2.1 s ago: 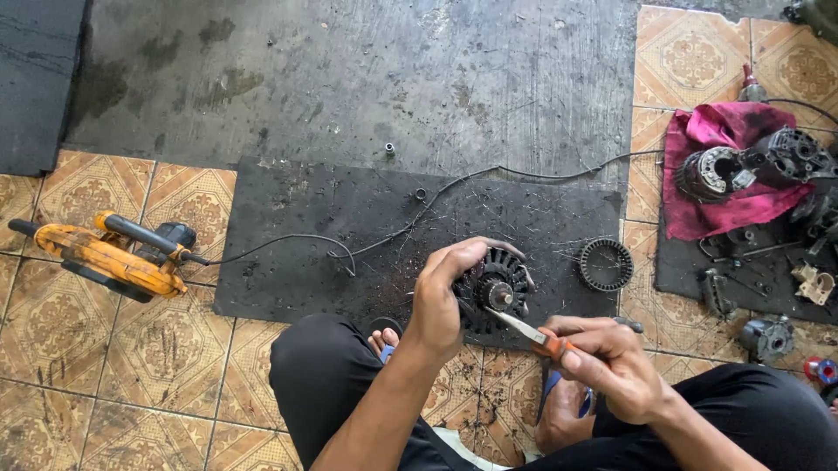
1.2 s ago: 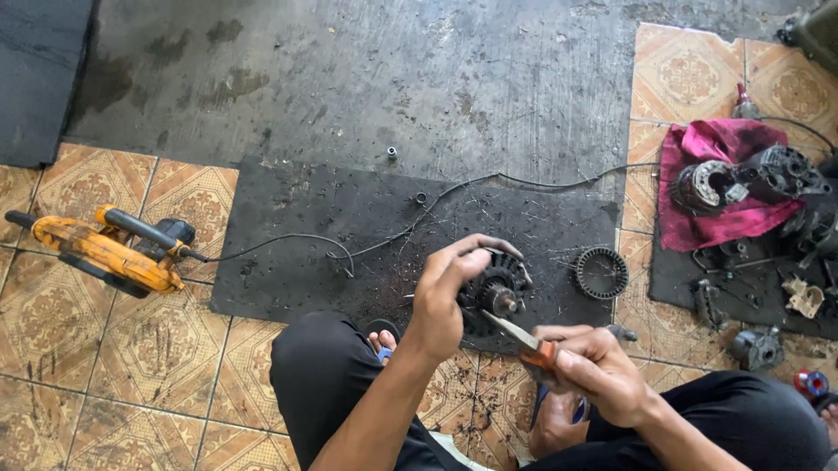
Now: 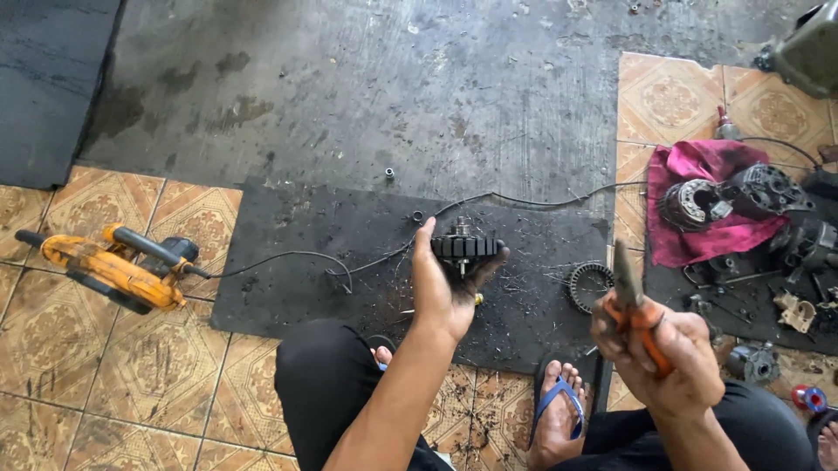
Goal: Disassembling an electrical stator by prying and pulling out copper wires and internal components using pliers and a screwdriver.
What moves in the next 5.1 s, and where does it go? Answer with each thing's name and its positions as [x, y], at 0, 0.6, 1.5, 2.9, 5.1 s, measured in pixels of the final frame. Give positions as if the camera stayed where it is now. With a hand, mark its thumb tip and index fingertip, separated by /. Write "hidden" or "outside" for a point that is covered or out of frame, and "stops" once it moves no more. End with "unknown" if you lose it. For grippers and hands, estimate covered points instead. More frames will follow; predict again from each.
black slotted motor core with shaft: [465, 247] [480, 251] [509, 275] [504, 295] [504, 295]
orange-handled long-nose pliers: [634, 310] [706, 348] hidden hidden hidden
left hand: [432, 220]/[457, 226] [462, 233]/[467, 238] [469, 231]/[511, 247] [446, 229]/[458, 227] [482, 261]/[476, 272]
right hand: [661, 334]/[649, 363] [731, 373]/[707, 387] outside unknown

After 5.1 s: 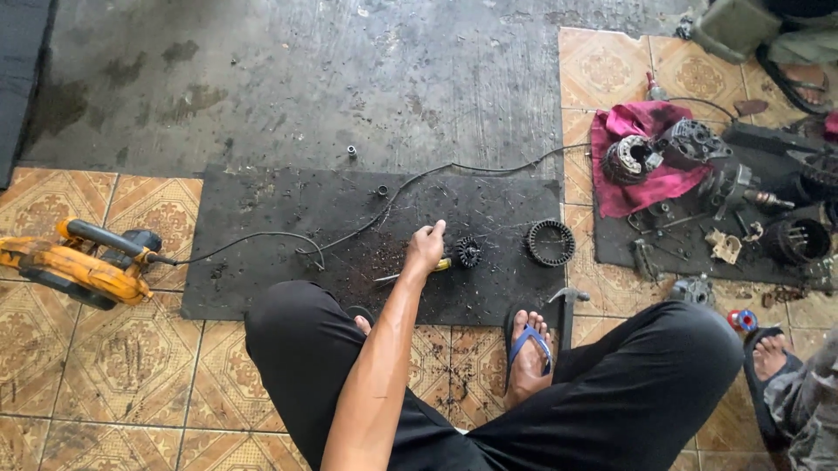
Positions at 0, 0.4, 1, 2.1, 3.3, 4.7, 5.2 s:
black slotted motor core with shaft: [467, 253] [467, 253] [463, 248] [508, 209] [479, 172] [438, 159] [490, 185]
orange-handled long-nose pliers: hidden hidden [559, 202] [570, 156] [614, 145] [522, 196] [596, 167]
left hand: [446, 219]/[442, 232] [450, 240]/[442, 247] [457, 246]/[449, 248] [498, 181]/[495, 182] [447, 148]/[460, 157] [406, 147]/[414, 142] [460, 166]/[469, 155]

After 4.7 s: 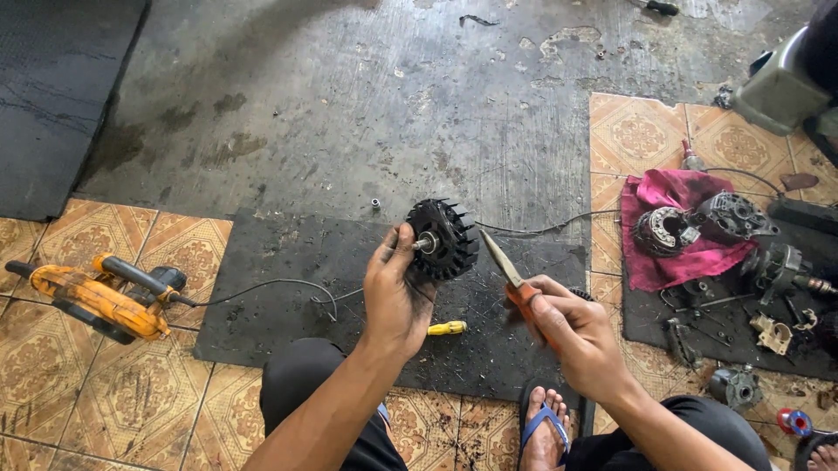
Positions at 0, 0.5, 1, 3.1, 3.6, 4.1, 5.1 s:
black slotted motor core with shaft: [440, 239] [493, 268] [512, 358] [512, 358] [512, 358] [456, 352] [436, 301]
orange-handled long-nose pliers: [521, 290] [598, 274] [710, 269] hidden hidden hidden [602, 252]
left hand: [406, 231]/[417, 222] [459, 252]/[472, 239] [407, 235]/[420, 224] [496, 316]/[495, 326] [467, 327]/[455, 344] [449, 304]/[458, 321] [424, 265]/[435, 257]
right hand: [536, 303]/[538, 350] [613, 297]/[600, 336] [692, 290]/[679, 303] unknown

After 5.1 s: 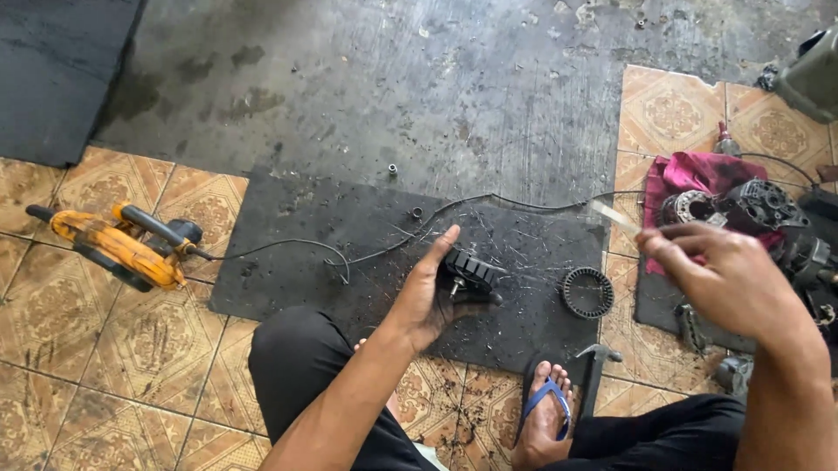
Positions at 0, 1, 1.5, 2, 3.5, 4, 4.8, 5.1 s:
black slotted motor core with shaft: [469, 273] [412, 237] [438, 242] [453, 254] [534, 272] stops
orange-handled long-nose pliers: [639, 235] [609, 217] [539, 260] [521, 265] [687, 238] [824, 238] outside outside
left hand: [451, 237]/[460, 230] [377, 223]/[392, 227] [412, 220]/[433, 235] [428, 222]/[451, 245] [417, 232]/[428, 228] [426, 232]/[439, 232] [439, 235]/[451, 240] [513, 288]/[510, 296]
right hand: [651, 243]/[638, 245] [657, 212]/[626, 236] [548, 269]/[539, 284] [529, 275]/[541, 305] [707, 253]/[670, 242] [799, 229]/[763, 235] outside outside

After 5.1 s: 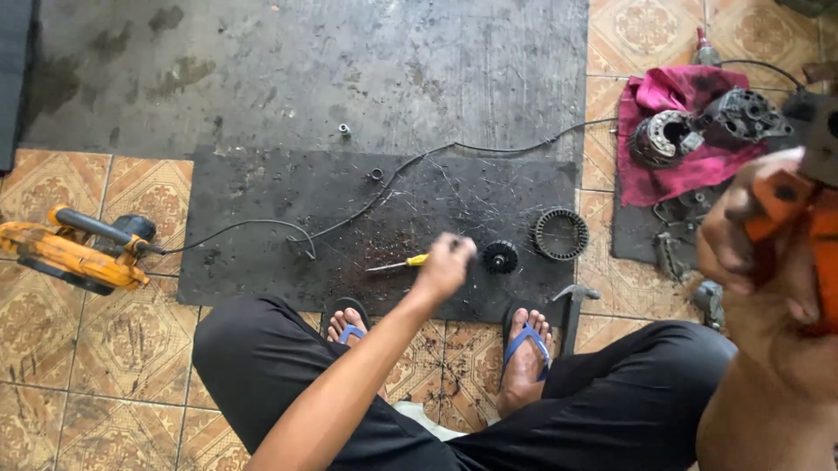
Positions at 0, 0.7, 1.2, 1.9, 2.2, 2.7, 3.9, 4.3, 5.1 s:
black slotted motor core with shaft: [500, 258] [496, 248] [441, 142] [376, 213] [380, 222] [411, 244] [405, 234] [406, 225] [404, 222]
orange-handled long-nose pliers: [805, 196] outside [730, 204] [567, 198] [535, 216] [512, 242] [486, 247] [489, 241] [549, 175]
left hand: [471, 241]/[470, 249] [503, 265]/[506, 230] [471, 149]/[450, 129] [340, 194]/[365, 183] [359, 204]/[371, 189] [393, 211]/[409, 201] [378, 208]/[408, 200] [382, 199]/[414, 203] [350, 195]/[381, 183]
right hand: [823, 278]/[792, 320] outside unknown

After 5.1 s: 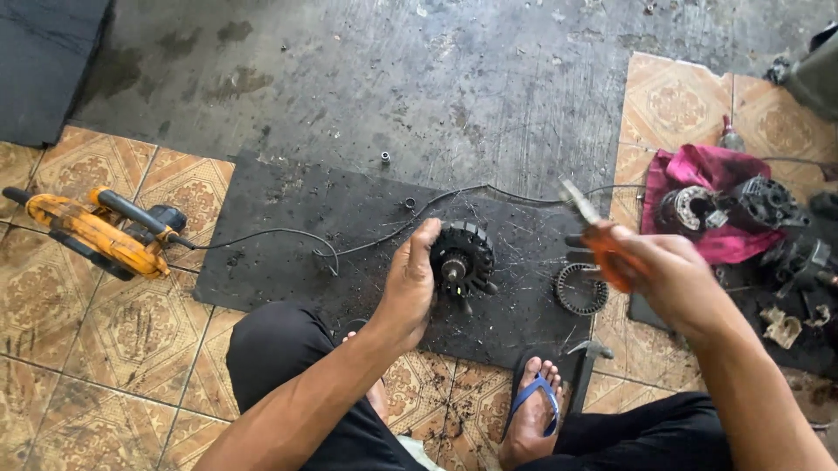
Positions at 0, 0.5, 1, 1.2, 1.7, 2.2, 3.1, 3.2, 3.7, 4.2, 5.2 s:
black slotted motor core with shaft: [461, 260] [477, 280] [479, 282] [487, 275] [508, 293] [523, 288] [525, 251] [521, 245] [487, 257] [496, 285] [462, 276]
orange-handled long-nose pliers: [602, 237] [567, 248] [557, 241] [561, 245] [557, 254] [574, 252] [588, 240] [587, 238] [565, 277] [559, 263] [550, 293]
left hand: [420, 229]/[437, 219] [457, 234]/[473, 258] [464, 239]/[460, 240] [471, 245]/[478, 243] [519, 345]/[504, 280] [533, 342]/[515, 241] [452, 235]/[488, 215] [452, 246]/[486, 222] [428, 232]/[427, 212] [441, 234]/[469, 224] [423, 217]/[487, 233]
right hand: [619, 230]/[588, 243] [574, 265]/[574, 294] [578, 266]/[572, 266] [578, 243]/[561, 275] [574, 265]/[565, 289] [562, 296]/[566, 296] [548, 280]/[568, 282] [540, 278]/[557, 276] [556, 304]/[540, 301] [538, 309]/[554, 314] [576, 305]/[544, 305]

